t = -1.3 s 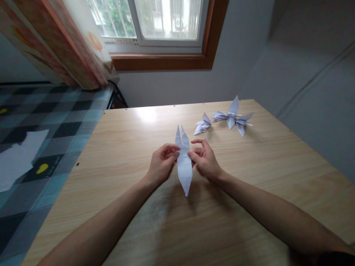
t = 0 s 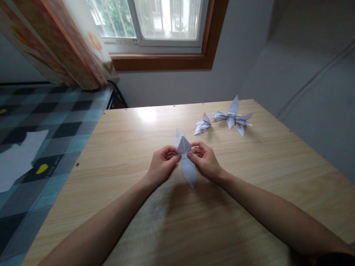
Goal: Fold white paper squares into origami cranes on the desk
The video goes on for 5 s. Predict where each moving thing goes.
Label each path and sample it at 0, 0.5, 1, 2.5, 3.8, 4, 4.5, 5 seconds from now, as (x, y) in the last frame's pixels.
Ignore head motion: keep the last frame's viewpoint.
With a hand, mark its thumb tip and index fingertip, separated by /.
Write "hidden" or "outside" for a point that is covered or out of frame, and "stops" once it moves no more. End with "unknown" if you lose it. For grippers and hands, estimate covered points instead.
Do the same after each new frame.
white origami paper crane: (185, 156) (185, 159) (182, 157) (184, 146) (178, 161) (182, 155) (184, 149) (182, 148)
left hand: (183, 156)/(178, 155) (186, 157)/(181, 157) (183, 152)/(182, 155) (186, 157)/(179, 146) (178, 150)/(176, 158) (175, 147)/(173, 147) (190, 163)/(187, 158) (186, 158)/(185, 154)
right hand: (186, 155)/(188, 149) (185, 156)/(192, 152) (189, 158)/(180, 155) (185, 156)/(189, 145) (183, 165)/(184, 166) (186, 159)/(189, 161) (185, 161)/(188, 160) (185, 159)/(186, 155)

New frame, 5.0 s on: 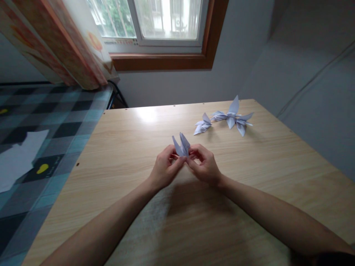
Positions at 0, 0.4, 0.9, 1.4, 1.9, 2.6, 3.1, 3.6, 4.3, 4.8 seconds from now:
white origami paper crane: (183, 148) (183, 147) (185, 146) (183, 148) (185, 150) (186, 156) stops
left hand: (186, 158)/(185, 153) (186, 158)/(184, 155) (182, 155)/(175, 155) (183, 158)/(176, 153) (182, 161)/(180, 158) (177, 165)/(180, 163) (177, 165)/(180, 164) (178, 165)/(180, 164) (177, 163)/(180, 162) (177, 162)/(179, 161)
right hand: (185, 159)/(186, 155) (183, 162)/(185, 154) (188, 154)/(193, 148) (190, 157)/(188, 158) (195, 152)/(191, 153) (195, 153)/(193, 147) (195, 151)/(195, 147) (194, 153)/(194, 151) (190, 151)/(195, 149) (188, 157)/(195, 138)

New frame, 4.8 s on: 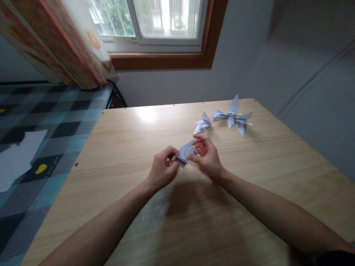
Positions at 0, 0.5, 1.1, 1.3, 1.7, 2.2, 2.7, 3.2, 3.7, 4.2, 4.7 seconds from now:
white origami paper crane: (185, 154) (189, 153) (184, 157) (183, 153) (182, 146) (182, 142) (198, 132) (207, 120) stops
left hand: (177, 162)/(179, 161) (184, 161)/(180, 150) (178, 154)/(173, 150) (176, 151)/(168, 145) (167, 144)/(160, 142) (163, 142)/(154, 141) (162, 142)/(155, 141) (163, 142)/(156, 141) (110, 132)/(122, 132) (156, 202)/(152, 142) unknown
right hand: (187, 156)/(194, 138) (193, 149)/(196, 151) (195, 152)/(198, 153) (199, 148)/(202, 141) (199, 141)/(201, 138) (201, 136)/(206, 135) (212, 131)/(214, 131) (216, 128)/(219, 124) (245, 124)/(243, 124) (232, 206)/(218, 147) (210, 219)/(193, 174)

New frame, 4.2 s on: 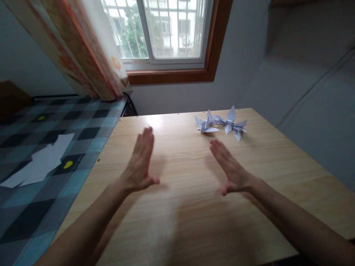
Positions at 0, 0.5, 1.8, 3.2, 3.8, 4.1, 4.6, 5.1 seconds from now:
white origami paper crane: (206, 126) (206, 126) (206, 126) (206, 123) (187, 154) (187, 157) (193, 159) (192, 159)
right hand: (220, 195)/(210, 147) (205, 211)/(192, 172) (199, 206)/(186, 170) (195, 139)/(203, 126) (183, 178)/(178, 159) (188, 177)/(187, 164) (186, 174)/(187, 169) (187, 172)/(191, 167)

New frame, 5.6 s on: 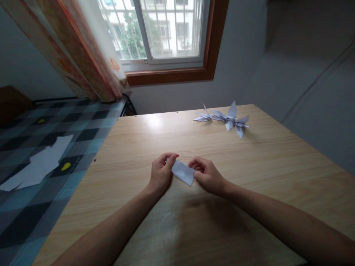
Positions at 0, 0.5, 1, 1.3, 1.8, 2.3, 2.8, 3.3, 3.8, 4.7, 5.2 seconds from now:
white origami paper crane: (184, 172) (185, 154) (186, 151) (187, 152) (190, 162) (193, 163) (188, 161) (183, 161) (185, 161) (185, 163) (182, 159)
left hand: (177, 156)/(177, 158) (192, 170)/(183, 150) (186, 164)/(178, 158) (187, 165)/(184, 163) (186, 168)/(183, 164) (188, 167)/(190, 165) (186, 164)/(177, 162) (189, 168)/(187, 161) (185, 164)/(184, 161) (189, 165)/(184, 157) (184, 158)/(177, 151)
right hand: (194, 175)/(189, 171) (192, 163)/(196, 155) (193, 161)/(194, 155) (193, 160)/(194, 157) (189, 164)/(193, 162) (195, 163)/(197, 164) (187, 167)/(194, 157) (188, 170)/(191, 170) (188, 168)/(194, 166) (188, 167)/(192, 161) (186, 161)/(192, 153)

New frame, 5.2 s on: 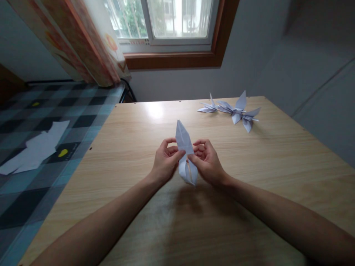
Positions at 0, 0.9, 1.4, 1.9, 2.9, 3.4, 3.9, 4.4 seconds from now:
white origami paper crane: (186, 153) (187, 152) (186, 157) (186, 152) (189, 154) (190, 156) (192, 160) (194, 143)
left hand: (186, 152)/(178, 143) (184, 150)/(172, 145) (188, 155)/(182, 152) (185, 154)/(180, 149) (186, 159)/(185, 151) (186, 160)/(185, 152) (187, 160)/(188, 153) (190, 162)/(179, 137)
right hand: (188, 155)/(195, 146) (191, 151)/(196, 147) (189, 156)/(190, 151) (188, 156)/(191, 145) (190, 159)/(191, 146) (190, 162)/(189, 148) (191, 164)/(188, 153) (191, 149)/(193, 142)

